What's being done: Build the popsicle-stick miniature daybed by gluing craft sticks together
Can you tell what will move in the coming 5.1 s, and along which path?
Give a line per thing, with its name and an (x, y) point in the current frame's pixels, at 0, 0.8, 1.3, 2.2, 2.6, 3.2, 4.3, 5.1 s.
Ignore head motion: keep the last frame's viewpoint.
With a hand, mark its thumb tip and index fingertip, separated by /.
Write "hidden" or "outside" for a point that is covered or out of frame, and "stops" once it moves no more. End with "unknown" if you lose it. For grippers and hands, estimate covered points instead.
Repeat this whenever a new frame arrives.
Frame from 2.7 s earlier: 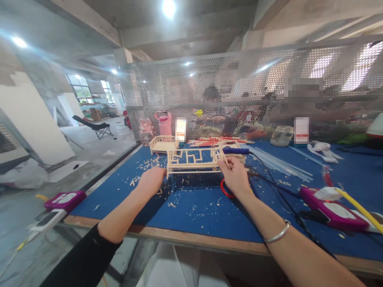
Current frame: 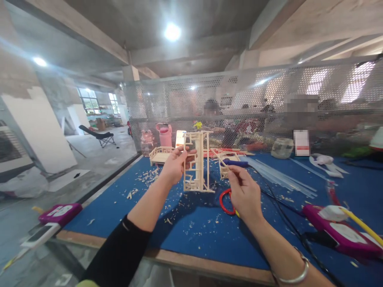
popsicle-stick daybed with lattice back: (197, 162) (196, 175) (196, 175) (196, 175) (196, 175) (196, 175) (196, 172) (196, 172)
thin wooden craft stick: (222, 162) (202, 169) (207, 177) (208, 176) (208, 176) (208, 175) (209, 172) (205, 173)
left hand: (189, 150)/(188, 149) (193, 174)/(193, 173) (194, 178)/(195, 174) (193, 174)/(193, 177) (194, 175)/(194, 177) (195, 177)/(195, 177) (199, 186)/(197, 180) (173, 159)/(181, 159)
right hand: (230, 172)/(226, 170) (222, 172)/(220, 172) (228, 177)/(226, 178) (226, 176)/(223, 177) (222, 177)/(221, 177) (223, 176)/(221, 177) (225, 173)/(223, 175) (220, 175)/(217, 175)

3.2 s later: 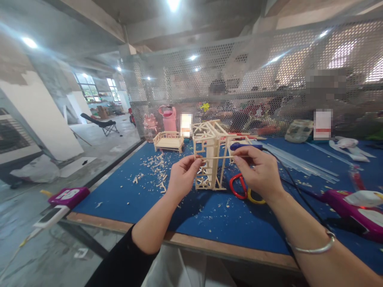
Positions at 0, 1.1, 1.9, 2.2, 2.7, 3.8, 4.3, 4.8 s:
left hand: (204, 159)/(203, 159) (208, 169)/(204, 163) (178, 141)/(187, 141) (183, 143)/(193, 152) (198, 157)/(198, 157) (205, 157)/(205, 156) stops
right hand: (235, 157)/(233, 159) (238, 154)/(235, 156) (232, 156)/(228, 157) (231, 156)/(227, 157) (230, 154)/(225, 156) (229, 152)/(224, 151) (241, 147)/(242, 142) (253, 151)/(256, 157)

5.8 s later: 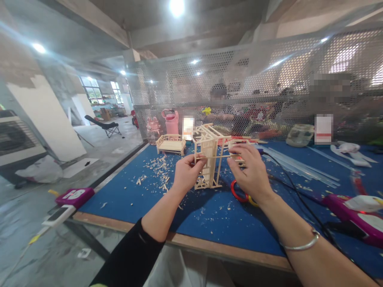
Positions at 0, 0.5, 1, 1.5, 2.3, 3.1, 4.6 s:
popsicle-stick daybed with lattice back: (208, 157) (208, 157) (208, 157) (197, 155) (197, 158) (200, 160) (205, 159)
thin wooden craft stick: (219, 156) (216, 156) (216, 155) (212, 153) (210, 157) (213, 160) (218, 167)
left hand: (205, 159)/(206, 160) (200, 155)/(200, 157) (201, 154)/(202, 154) (211, 141)/(209, 138) (206, 143)/(205, 138) (206, 150)/(204, 148) (179, 123)/(181, 126)
right hand: (229, 159)/(228, 152) (229, 157)/(226, 159) (230, 156)/(226, 157) (213, 165)/(212, 168) (212, 168)/(215, 175) (212, 175)/(225, 189) (212, 171)/(216, 188)

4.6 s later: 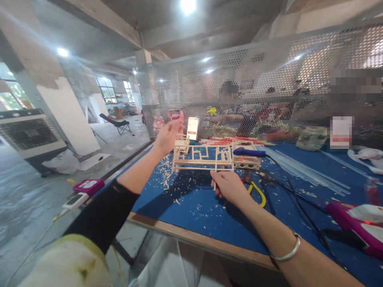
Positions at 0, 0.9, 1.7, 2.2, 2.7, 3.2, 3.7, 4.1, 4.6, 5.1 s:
popsicle-stick daybed with lattice back: (203, 158) (203, 158) (203, 158) (203, 158) (203, 158) (203, 158) (207, 176) (195, 162) (190, 163) (190, 163)
thin wooden craft stick: (216, 167) (214, 160) (215, 161) (215, 161) (214, 160) (214, 164) (258, 147) (236, 152) (197, 184) (208, 181)
left hand: (180, 124)/(182, 128) (209, 165)/(211, 170) (214, 163)/(210, 170) (213, 163)/(209, 170) (218, 169)/(211, 175) (207, 137)/(204, 146) (209, 179)/(204, 177) (199, 158)/(196, 156) (202, 173)/(202, 181) (209, 191)/(212, 194)
right hand: (210, 171)/(213, 187) (211, 172)/(217, 189) (210, 173)/(218, 190) (210, 174)/(218, 190) (214, 175)/(217, 189) (209, 172)/(216, 188) (256, 148)/(256, 165) (231, 151)/(234, 170) (217, 178)/(226, 189) (258, 184)/(277, 183)

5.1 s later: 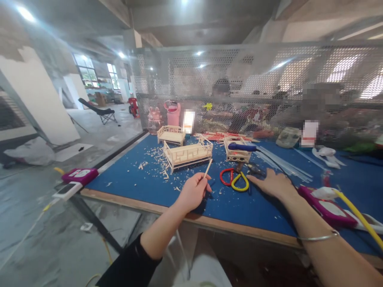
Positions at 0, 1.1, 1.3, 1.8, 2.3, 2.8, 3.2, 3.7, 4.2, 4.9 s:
popsicle-stick daybed with lattice back: (188, 155) (188, 155) (188, 155) (188, 155) (188, 155) (188, 155) (188, 151) (200, 138) (199, 143) (199, 146)
thin wooden craft stick: (208, 169) (212, 168) (211, 168) (213, 169) (225, 154) (214, 152) (217, 144) (223, 140) (228, 147) (202, 147)
blue-handled cutting pliers: (256, 171) (235, 170) (236, 170) (242, 140) (232, 149) (230, 152) (236, 146) (242, 140) (246, 137) (217, 153)
left hand: (208, 178)/(211, 181) (225, 177)/(216, 182) (214, 175)/(217, 180) (213, 160)/(215, 160) (226, 162)/(227, 169) (218, 152)/(219, 150) (209, 138)/(204, 134) (200, 127)/(200, 130) (198, 140)/(196, 143) (191, 143)/(192, 143)
right hand: (247, 173)/(261, 173) (232, 191)/(222, 169) (234, 189)/(228, 166) (233, 155)/(234, 142) (223, 159)/(225, 153) (217, 160)/(222, 152) (220, 156)/(227, 148) (226, 149)/(233, 142) (230, 149)/(235, 141) (225, 155)/(213, 146)

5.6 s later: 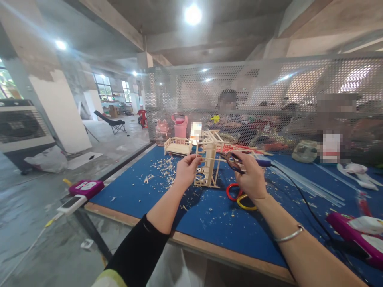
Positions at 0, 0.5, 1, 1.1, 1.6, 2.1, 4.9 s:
thin wooden craft stick: (214, 159) (215, 161) (215, 160) (215, 159) (223, 164) (229, 165) (220, 177)
blue-handled cutting pliers: (233, 163) (243, 154) (241, 151) (241, 149) (250, 156) (266, 188) hidden
left hand: (203, 157)/(202, 158) (202, 157)/(202, 158) (201, 158)/(202, 156) (201, 158)/(202, 156) (212, 166)/(214, 157) (222, 178)/(226, 187) (221, 180)/(225, 177)
right hand: (234, 163)/(229, 153) (230, 159)/(236, 155) (227, 157)/(236, 155) (226, 155)/(235, 151) (235, 161)/(241, 156) (259, 197)/(256, 196) unknown

